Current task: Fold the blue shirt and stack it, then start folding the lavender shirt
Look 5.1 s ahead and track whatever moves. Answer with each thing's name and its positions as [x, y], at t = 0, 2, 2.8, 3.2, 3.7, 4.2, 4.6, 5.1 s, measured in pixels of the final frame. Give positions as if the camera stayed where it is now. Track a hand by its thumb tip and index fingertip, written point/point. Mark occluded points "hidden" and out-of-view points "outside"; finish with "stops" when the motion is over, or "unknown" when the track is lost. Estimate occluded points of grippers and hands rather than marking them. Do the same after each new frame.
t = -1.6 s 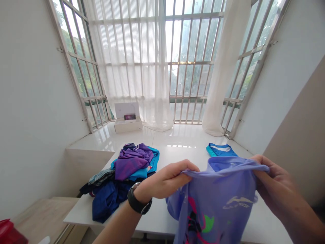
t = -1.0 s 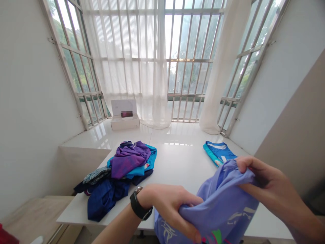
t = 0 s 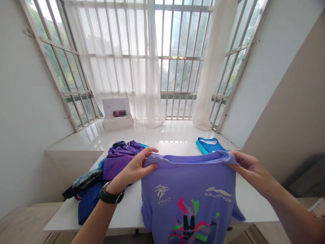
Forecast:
lavender printed T-shirt: [189, 213] [201, 236] [172, 188] [172, 191] [174, 191] [174, 197] [176, 194] [175, 193]
left hand: [160, 165]/[158, 154] [93, 174]/[98, 171] [175, 180]/[172, 168] [178, 195]/[172, 180] [191, 171]/[188, 162] [195, 178]/[191, 165] [194, 169]/[191, 160] [190, 165]/[188, 157]

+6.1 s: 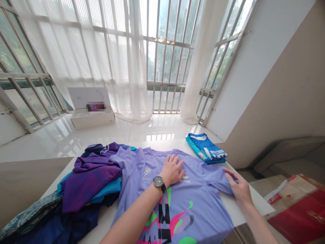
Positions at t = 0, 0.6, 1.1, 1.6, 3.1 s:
lavender printed T-shirt: [168, 201] [168, 201] [168, 200] [168, 194] [169, 200]
right hand: [225, 173]/[223, 170] [226, 176]/[227, 165] [227, 173]/[227, 165] [188, 159]/[188, 144] [200, 186]/[196, 182]

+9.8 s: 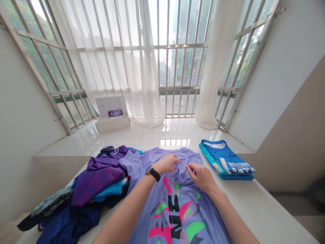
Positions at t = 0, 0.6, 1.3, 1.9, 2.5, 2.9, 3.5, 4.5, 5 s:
left hand: [174, 167]/[182, 164] [178, 164]/[180, 159] [172, 153]/[175, 152] [173, 159]/[177, 153] [171, 157]/[177, 152] [170, 157]/[176, 153] [177, 161]/[176, 155] [179, 182]/[179, 168] [185, 181]/[184, 173]
right hand: [188, 166]/[186, 170] [178, 179]/[176, 177] [185, 170]/[185, 174] [199, 183]/[200, 180] [201, 176]/[203, 178] [202, 184]/[205, 183] [195, 180]/[197, 179] [197, 157]/[195, 158] [192, 157]/[189, 156]

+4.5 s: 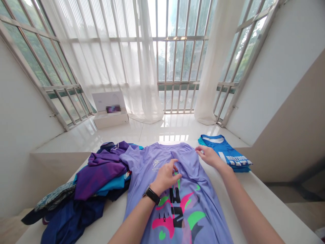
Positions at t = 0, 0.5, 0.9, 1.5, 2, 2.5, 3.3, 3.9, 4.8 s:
lavender printed T-shirt: [173, 194] [173, 190] [173, 192] [173, 191] [174, 191] [174, 191] [173, 191] [174, 202] [160, 208]
left hand: [180, 176]/[179, 162] [185, 174]/[184, 167] [180, 173]/[184, 169] [181, 174]/[184, 170] [180, 177]/[183, 175] [181, 173]/[182, 166] [179, 174]/[179, 175] [168, 167]/[170, 166] [173, 178]/[177, 177]
right hand: [197, 152]/[195, 152] [192, 152]/[189, 151] [192, 151]/[192, 152] [197, 147]/[198, 148] [195, 148]/[193, 148] [180, 153]/[178, 152] [189, 142]/[189, 142] [196, 186]/[195, 178] outside/[157, 242]

